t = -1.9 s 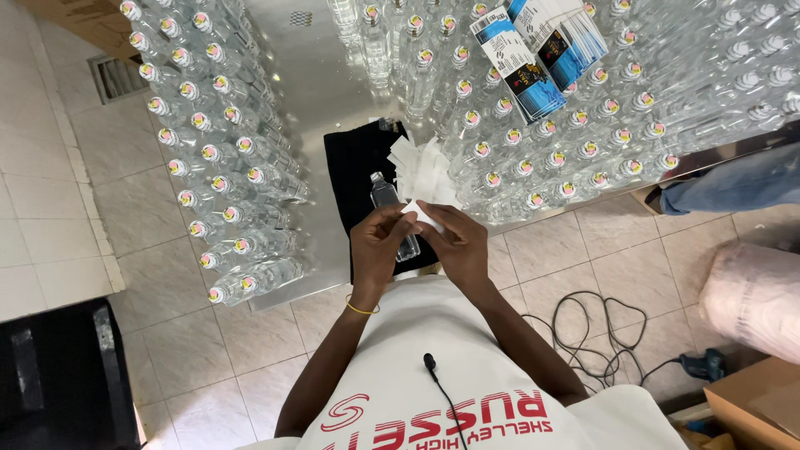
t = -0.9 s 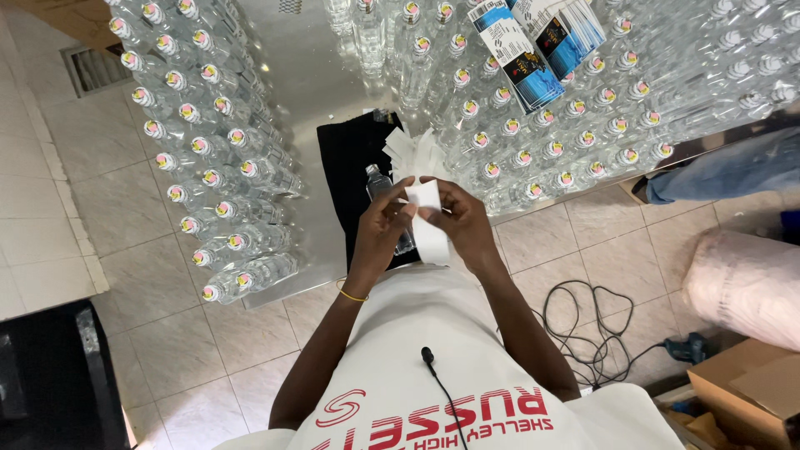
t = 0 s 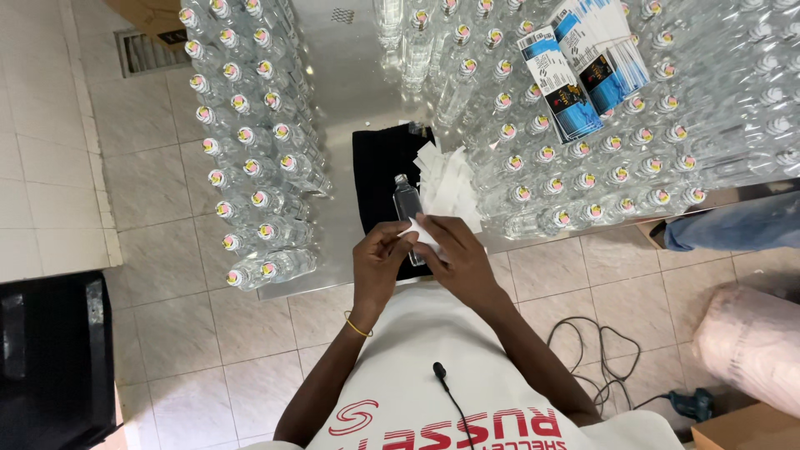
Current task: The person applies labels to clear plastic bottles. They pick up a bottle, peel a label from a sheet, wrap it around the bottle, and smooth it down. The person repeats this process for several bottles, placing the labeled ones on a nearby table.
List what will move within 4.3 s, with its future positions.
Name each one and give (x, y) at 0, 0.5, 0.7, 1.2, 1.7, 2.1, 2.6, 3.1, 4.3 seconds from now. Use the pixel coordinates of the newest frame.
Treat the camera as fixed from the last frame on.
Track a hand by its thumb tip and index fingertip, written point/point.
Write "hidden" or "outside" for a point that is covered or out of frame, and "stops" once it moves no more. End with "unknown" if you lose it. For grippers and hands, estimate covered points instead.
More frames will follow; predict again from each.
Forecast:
blue, black and white label: (422, 236) (428, 242) (435, 250) (438, 231) (418, 238) (423, 233) (432, 224) (520, 256) (399, 232)
white label backing strip: hidden hidden hidden hidden hidden hidden (407, 216) (418, 198) hidden
left hand: (414, 234)/(410, 224) (413, 234)/(416, 225) (423, 232)/(426, 227) (411, 218)/(414, 215) (420, 216)/(420, 197) (413, 236)/(417, 214) (388, 212)/(398, 215) (390, 168)/(394, 168) (393, 223)/(393, 217)
right hand: (415, 246)/(418, 216) (434, 239)/(432, 225) (439, 229)/(435, 220) (461, 218)/(460, 213) (442, 223)/(439, 207) (435, 230)/(432, 221) (453, 226)/(448, 224) (572, 265)/(566, 259) (438, 277)/(425, 262)

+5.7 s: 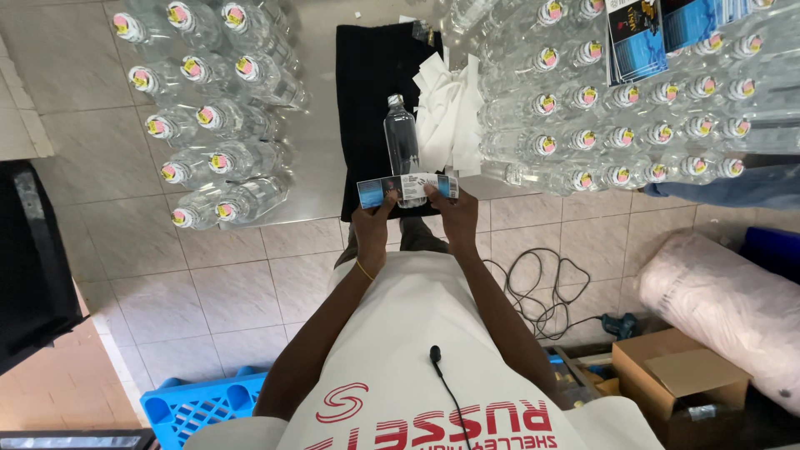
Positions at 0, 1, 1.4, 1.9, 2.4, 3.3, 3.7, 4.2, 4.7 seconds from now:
clear plastic bottle: (402, 150) (402, 150) (402, 150) (396, 157) (379, 178) (407, 166) (492, 137) (470, 203) (386, 207)
blue, black and white label: (408, 188) (409, 187) (409, 186) (415, 194) (420, 187) (423, 199) (433, 160) (427, 194) (347, 202)
left hand: (396, 190)/(392, 189) (398, 190)/(394, 193) (400, 188)/(396, 189) (381, 193)/(392, 179) (373, 151)/(349, 141) (430, 152)/(395, 121) (424, 216)/(431, 190) (428, 212)/(410, 168) (368, 205)/(351, 179)
right hand: (425, 184)/(429, 190) (424, 184)/(428, 193) (422, 182)/(426, 188) (416, 201)/(432, 173) (406, 223)/(416, 189) (400, 207)/(430, 159) (435, 184)/(457, 140) (400, 219)/(428, 176) (356, 233)/(366, 179)

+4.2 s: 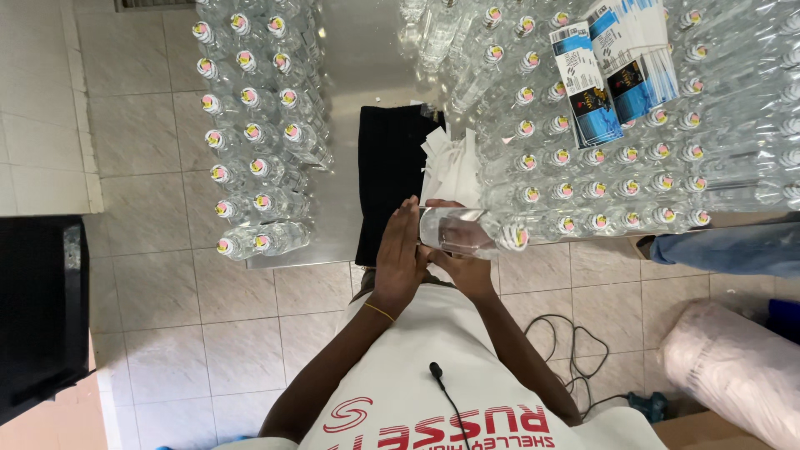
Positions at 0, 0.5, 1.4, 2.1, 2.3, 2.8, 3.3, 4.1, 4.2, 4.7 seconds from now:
clear plastic bottle: (465, 233) (399, 240) (324, 202) (313, 178) stops
blue, black and white label: (430, 228) (363, 237) hidden hidden hidden hidden hidden hidden hidden hidden
clear plastic bottle: hidden hidden hidden hidden hidden (475, 85) (444, 107) (403, 204) stops
blue, black and white label: hidden hidden hidden hidden hidden (588, 71) (598, 80) (422, 200) (418, 202) (402, 214)
left hand: (431, 243)/(416, 205) (380, 242)/(367, 218) (342, 246)/(317, 228) (364, 182)/(399, 168) (486, 245)/(482, 177) (494, 95)/(473, 48) (437, 96)/(400, 78) (381, 172)/(386, 167) (378, 177)/(382, 172) (383, 212)/(391, 205)
right hand: (407, 249)/(431, 212) (369, 263)/(380, 217) (311, 205)/(325, 178) (382, 216)/(384, 162) (496, 167)/(487, 142) (577, 135)/(597, 111) (606, 132)/(611, 121) (455, 230)/(453, 221) (450, 234)/(451, 223) (391, 221)/(396, 196)

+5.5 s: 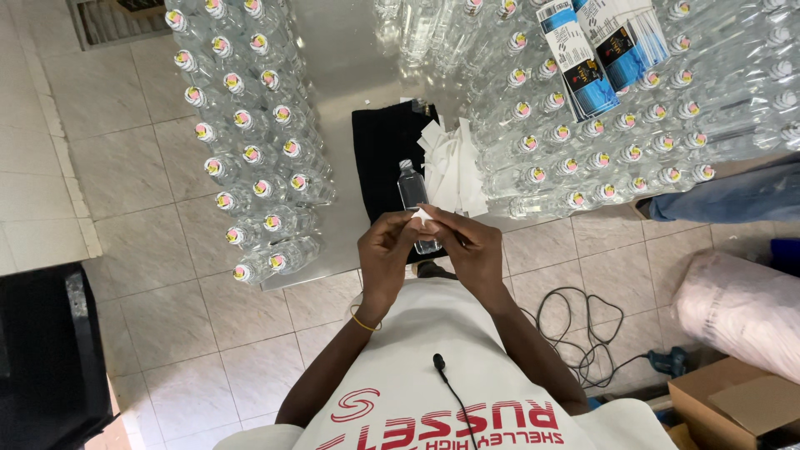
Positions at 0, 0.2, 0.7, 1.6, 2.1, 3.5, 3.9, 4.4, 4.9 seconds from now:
blue, black and white label: (422, 219) (424, 218) (437, 246) (443, 212) (445, 211) (407, 193) (425, 212) (437, 222) (457, 236)
left hand: (418, 220)/(421, 210) (424, 224)/(420, 212) (434, 225)/(429, 207) (420, 213)/(424, 200) (425, 213)/(425, 201) (386, 196)/(382, 179) (404, 198)/(406, 193) (413, 207)/(387, 181) (443, 220)/(444, 201)
right hand: (433, 226)/(429, 206) (430, 225)/(424, 205) (445, 232)/(438, 213) (438, 214)/(451, 181) (438, 214)/(443, 194) (477, 203)/(475, 205) (507, 194)/(505, 182) (448, 214)/(445, 204) (454, 219)/(448, 211)

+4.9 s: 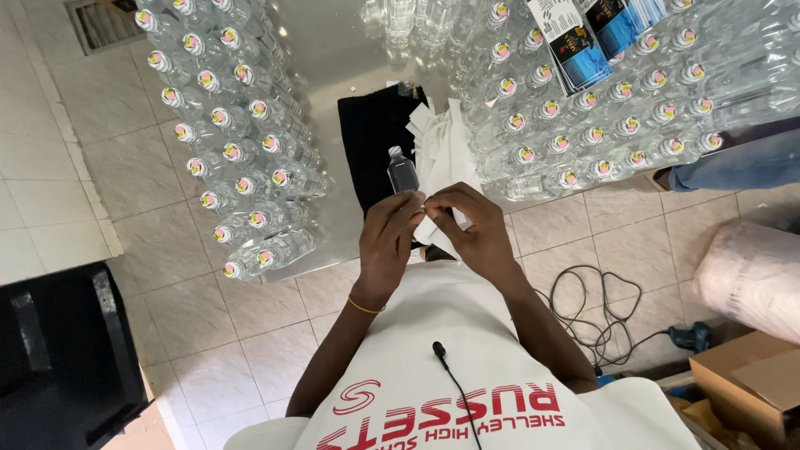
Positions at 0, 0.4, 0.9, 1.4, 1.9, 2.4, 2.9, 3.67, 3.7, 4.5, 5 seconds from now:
blue, black and white label: (432, 226) (434, 227) (434, 228) (438, 230) (426, 218) (418, 215) (423, 204) (429, 191) (427, 192) (439, 202) (467, 197)
white label backing strip: hidden hidden hidden hidden hidden hidden hidden hidden hidden (401, 203) (397, 171)
left hand: (419, 210)/(418, 191) (426, 212)/(427, 198) (423, 209)/(426, 195) (429, 212)/(429, 202) (388, 200)/(397, 197) (386, 188)/(399, 189) (421, 209)/(421, 210) (442, 209)/(437, 186) (441, 209)/(439, 188) (368, 185)/(376, 182) (359, 155)/(369, 159)
right hand: (431, 208)/(423, 201) (432, 214)/(427, 208) (435, 218)/(428, 211) (438, 220)/(430, 212) (443, 210)/(441, 202) (445, 211)/(435, 192) (444, 198)/(443, 194) (443, 202)/(443, 195) (442, 202)/(442, 196) (471, 199)/(469, 197) (516, 207)/(517, 203)

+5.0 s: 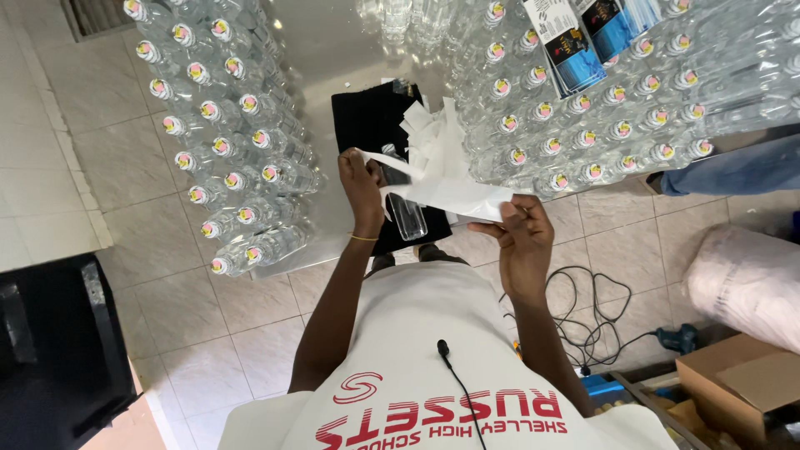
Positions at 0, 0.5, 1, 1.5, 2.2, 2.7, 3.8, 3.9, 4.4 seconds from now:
blue, black and white label: (460, 198) (531, 224) (401, 214) (402, 206) (408, 217) stops
white label backing strip: (390, 169) (430, 91) stops
left hand: (352, 151)/(362, 156) (421, 94)/(400, 91) (372, 191)/(405, 197) (376, 199)/(374, 198) (394, 225)/(393, 223) (392, 226)/(386, 224) (392, 228)/(386, 224) (392, 227)/(387, 224) (398, 220)/(393, 221)
right hand: (509, 209)/(510, 204) (559, 230)/(557, 223) (419, 264)/(409, 258) (467, 227)/(474, 190) (430, 215)/(430, 223) (426, 217)/(430, 226) (425, 218)/(429, 225) (425, 218)/(428, 226) (408, 228)/(439, 208)

